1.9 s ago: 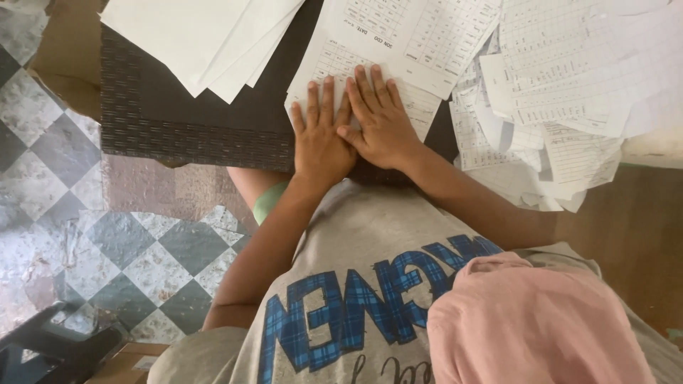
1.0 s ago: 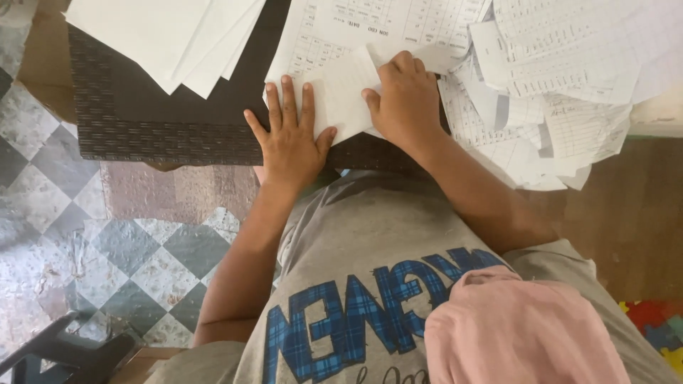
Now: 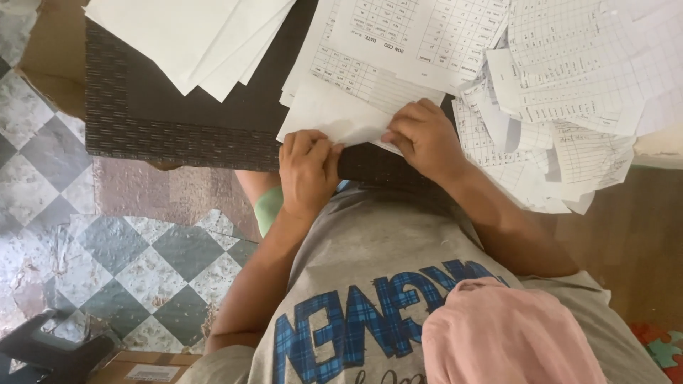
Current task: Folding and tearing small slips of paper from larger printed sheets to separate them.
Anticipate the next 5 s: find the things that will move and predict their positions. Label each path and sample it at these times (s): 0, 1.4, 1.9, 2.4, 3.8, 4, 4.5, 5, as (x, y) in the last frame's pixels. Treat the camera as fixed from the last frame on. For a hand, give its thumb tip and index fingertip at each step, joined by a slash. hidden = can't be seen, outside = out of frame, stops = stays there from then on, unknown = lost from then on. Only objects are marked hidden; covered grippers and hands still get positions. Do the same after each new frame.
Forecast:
left hand: (337, 144)/(330, 154) (335, 126)/(322, 141) (353, 136)/(368, 109) (347, 137)/(357, 105) (363, 141)/(359, 106) (357, 148)/(358, 113) (348, 167)/(346, 139) (337, 172)/(330, 154)
right hand: (381, 133)/(391, 134) (388, 122)/(402, 132) (386, 125)/(403, 132) (396, 122)/(407, 130) (368, 176)/(367, 134) (355, 184)/(358, 137) (351, 201)/(344, 142) (365, 198)/(353, 147)

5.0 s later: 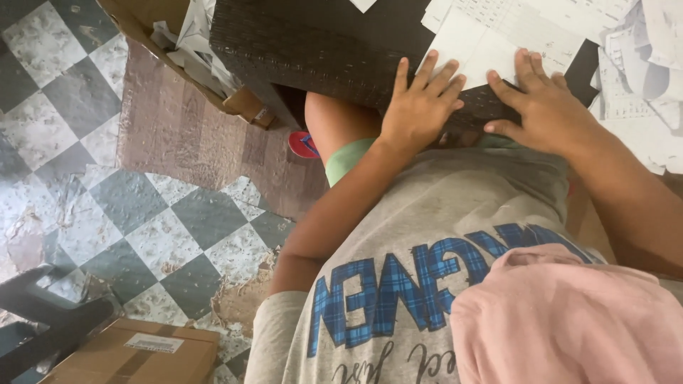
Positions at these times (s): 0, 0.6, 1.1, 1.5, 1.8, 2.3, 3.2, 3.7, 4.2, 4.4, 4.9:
white paper sheet folded into a pointed shape: (480, 53) (475, 65) (479, 66) (483, 57) (485, 65) (489, 60) (483, 68) (472, 73) (466, 76) (465, 76) (469, 71)
left hand: (461, 102)/(462, 79) (456, 128)/(463, 93) (470, 91)/(460, 102) (487, 73)/(472, 83) (479, 70)/(459, 70) (511, 91)/(514, 76) (481, 88)/(469, 93) (453, 71)/(441, 67) (449, 68)/(434, 72) (449, 69)/(436, 70) (458, 67)/(444, 63)
right hand: (490, 131)/(487, 74) (478, 126)/(489, 73) (497, 95)/(505, 75) (507, 69)/(512, 75) (517, 59)/(521, 66) (529, 72)/(524, 72) (521, 78)/(518, 82) (513, 69)/(518, 68) (513, 73)/(516, 77) (508, 76)/(512, 77) (506, 79)/(512, 75)

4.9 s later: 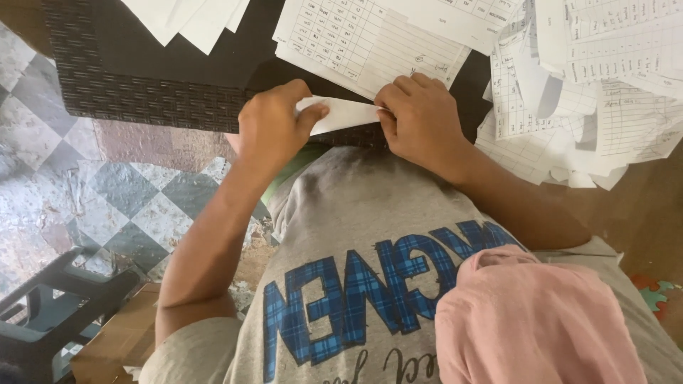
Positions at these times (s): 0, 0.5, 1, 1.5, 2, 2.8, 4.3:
white paper sheet folded into a pointed shape: (336, 113) (323, 101) (314, 105) (322, 104) (323, 101) (314, 104) (316, 106)
left hand: (323, 111)/(308, 107) (285, 124)/(248, 125) (363, 130)/(374, 106) (360, 130)/(366, 114) (355, 121)/(358, 113) (353, 123)/(351, 119) (349, 129)/(348, 120)
right hand: (381, 115)/(385, 111) (399, 118)/(406, 118) (383, 124)/(388, 123) (397, 118)/(395, 115) (393, 120)/(398, 125) (381, 126)/(383, 127) (390, 135)/(398, 134)

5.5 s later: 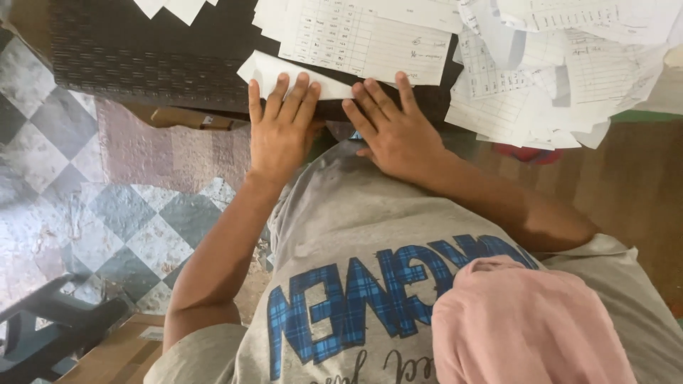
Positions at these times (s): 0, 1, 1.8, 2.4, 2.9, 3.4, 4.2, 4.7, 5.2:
white paper sheet folded into a pointed shape: (296, 78) hidden outside (224, 78) hidden hidden hidden hidden hidden
blank white paper sheet: (149, 5) (149, 5) (149, 5) (149, 5) (149, 5) (149, 5) outside (330, 20) (339, 27)
left hand: (325, 117)/(316, 85) (169, 78)/(176, 78) outside (278, 85)/(282, 93) outside (124, 143)/(105, 139) (177, 4)/outside (332, 139)/(331, 62) (305, 60)/(266, 16)
right hand: (352, 155)/(344, 103) (446, 68)/(449, 81) (504, 53)/(508, 80) (291, 111)/(316, 124) (239, 174)/(260, 177) (267, 149)/(282, 159) (351, 100)/(356, 96) (393, 81)/(374, 73) (384, 7)/(411, 25)

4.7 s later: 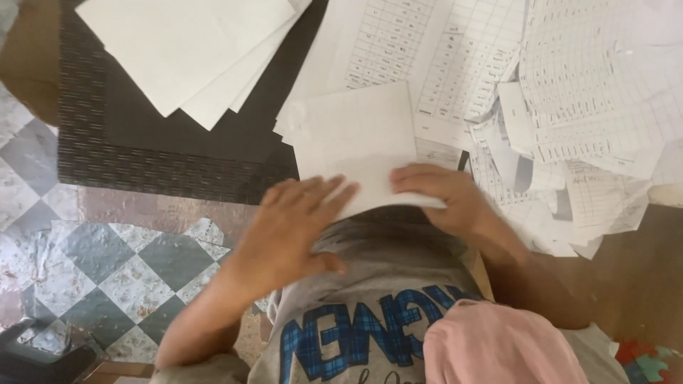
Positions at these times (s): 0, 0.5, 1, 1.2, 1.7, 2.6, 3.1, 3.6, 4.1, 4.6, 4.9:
blank white paper sheet: (355, 147) (361, 146) (358, 143) (359, 142) (357, 147) (353, 168) (353, 174) (355, 185) (371, 201) (388, 212) (394, 174)
left hand: (358, 271)/(357, 191) (327, 175)/(293, 139) (312, 170)/(319, 153) (338, 186)/(321, 152) (337, 193)/(328, 167) (375, 239)/(365, 178) (369, 247)/(368, 184) (367, 248)/(369, 192) (379, 181)/(364, 161) (389, 183)/(379, 187) (367, 158)/(352, 164)
right hand: (410, 197)/(393, 190) (402, 128)/(424, 138) (413, 147)/(424, 144) (422, 146)/(426, 144) (416, 145)/(424, 133) (399, 160)/(393, 145) (383, 146)/(392, 135) (376, 152)/(385, 137) (388, 177)/(397, 161) (416, 171)/(414, 176) (437, 123)/(443, 144)

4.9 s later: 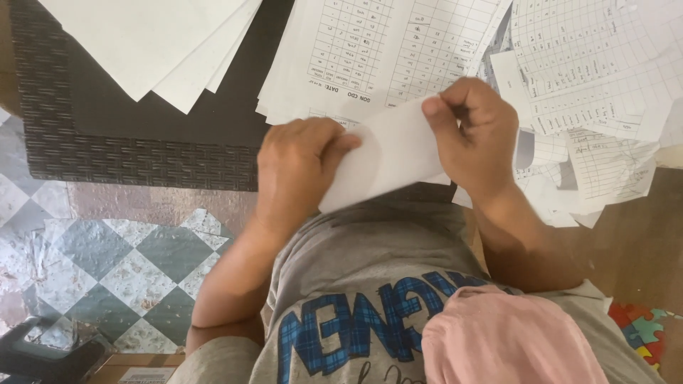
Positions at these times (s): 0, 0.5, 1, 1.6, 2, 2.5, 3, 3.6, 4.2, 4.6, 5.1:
blank white paper sheet: (384, 153) (356, 136) (354, 133) (349, 135) (355, 137) (321, 224) (314, 226) (309, 218) (166, 201) (315, 215) (379, 212)
left hand: (355, 138)/(340, 145) (326, 112)/(301, 120) (370, 175)/(367, 118) (392, 197)/(397, 147) (375, 191)/(383, 157) (332, 194)/(347, 197) (359, 203)/(355, 207) (358, 202)/(350, 208) (162, 207)/(200, 201) (320, 222)/(315, 210) (319, 211)/(324, 205)
right hand: (428, 95)/(435, 118) (398, 82)/(409, 97) (397, 81)/(407, 97) (396, 79)/(406, 96) (395, 83)/(408, 85) (393, 168)/(393, 176) (388, 187)/(390, 186) (382, 195)/(386, 200) (437, 153)/(441, 158) (396, 212)/(396, 200) (476, 182)/(454, 165)

